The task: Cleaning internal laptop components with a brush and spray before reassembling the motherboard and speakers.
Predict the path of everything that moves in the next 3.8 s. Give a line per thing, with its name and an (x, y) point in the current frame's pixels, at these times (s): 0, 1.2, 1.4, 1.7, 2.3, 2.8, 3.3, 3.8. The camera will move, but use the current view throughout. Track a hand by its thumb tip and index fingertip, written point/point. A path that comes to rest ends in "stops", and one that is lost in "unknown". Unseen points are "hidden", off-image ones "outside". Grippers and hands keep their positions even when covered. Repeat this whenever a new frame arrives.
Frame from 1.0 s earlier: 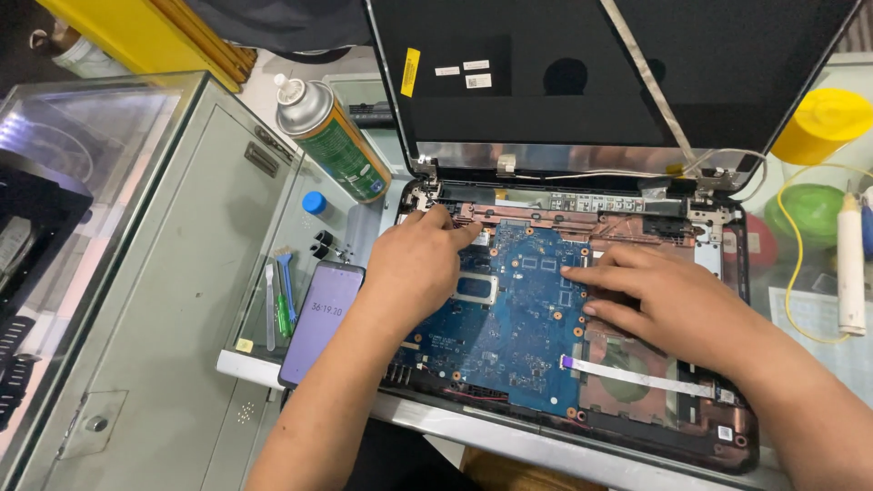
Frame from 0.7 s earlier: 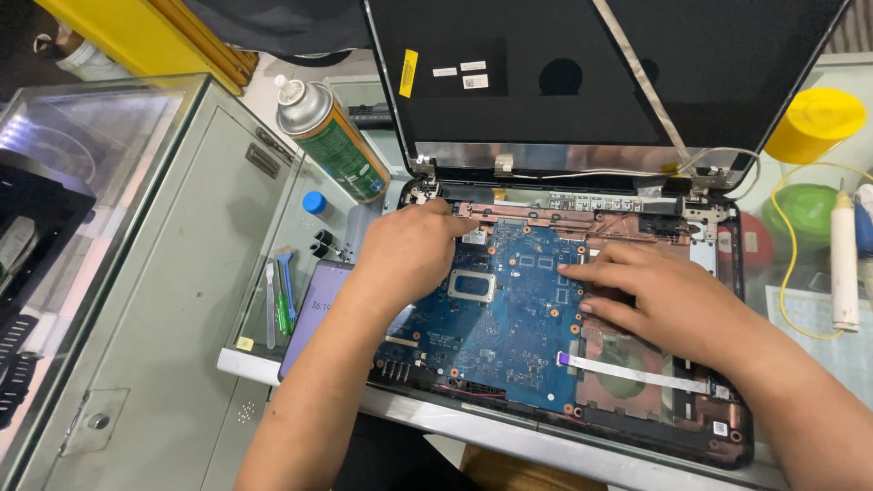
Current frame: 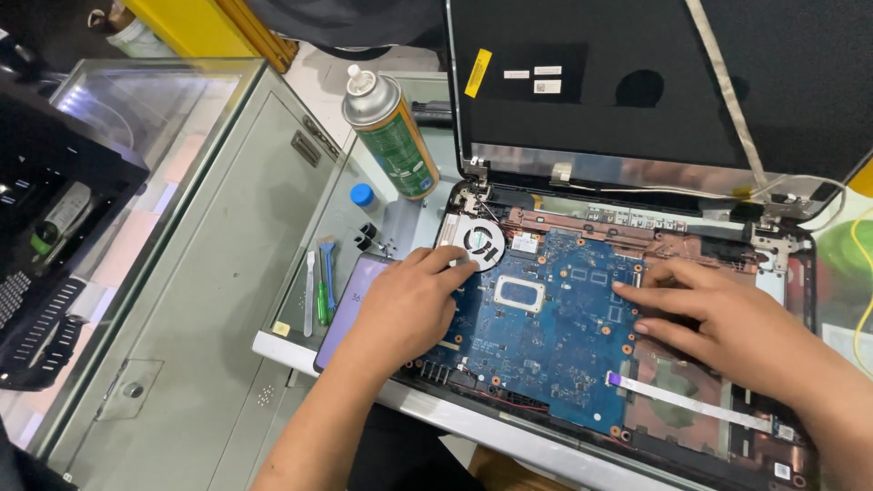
small white-labeled Wi-Fi card: (525, 241) (526, 242) (525, 241) (524, 240) (525, 226) (566, 282) stops
thin black antenna wire: (494, 218) hidden hidden hidden hidden hidden (528, 238) (520, 211)
left hand: (442, 294)/(471, 265) (505, 226)/(520, 235) (505, 228)/(523, 235) (496, 207)/(526, 236) (530, 221)/(518, 224) (558, 245)/(568, 246) (520, 226)/(518, 234) (509, 208)/(505, 211)
right hand: (645, 328)/(612, 295) (641, 316)/(628, 273) (642, 316)/(627, 271) (640, 313)/(622, 271) (633, 325)/(605, 283) (635, 310)/(607, 277) stops

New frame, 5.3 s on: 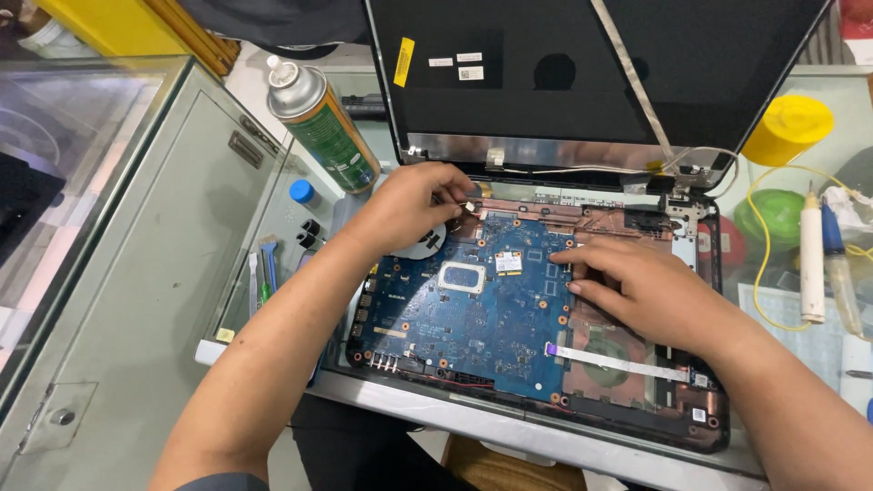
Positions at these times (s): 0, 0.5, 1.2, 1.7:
thin black antenna wire: (467, 206) (447, 190) (477, 223) hidden
left hand: (455, 211)/(472, 194) (456, 188)/(453, 174) (453, 216)/(463, 226) (455, 213)/(453, 219)

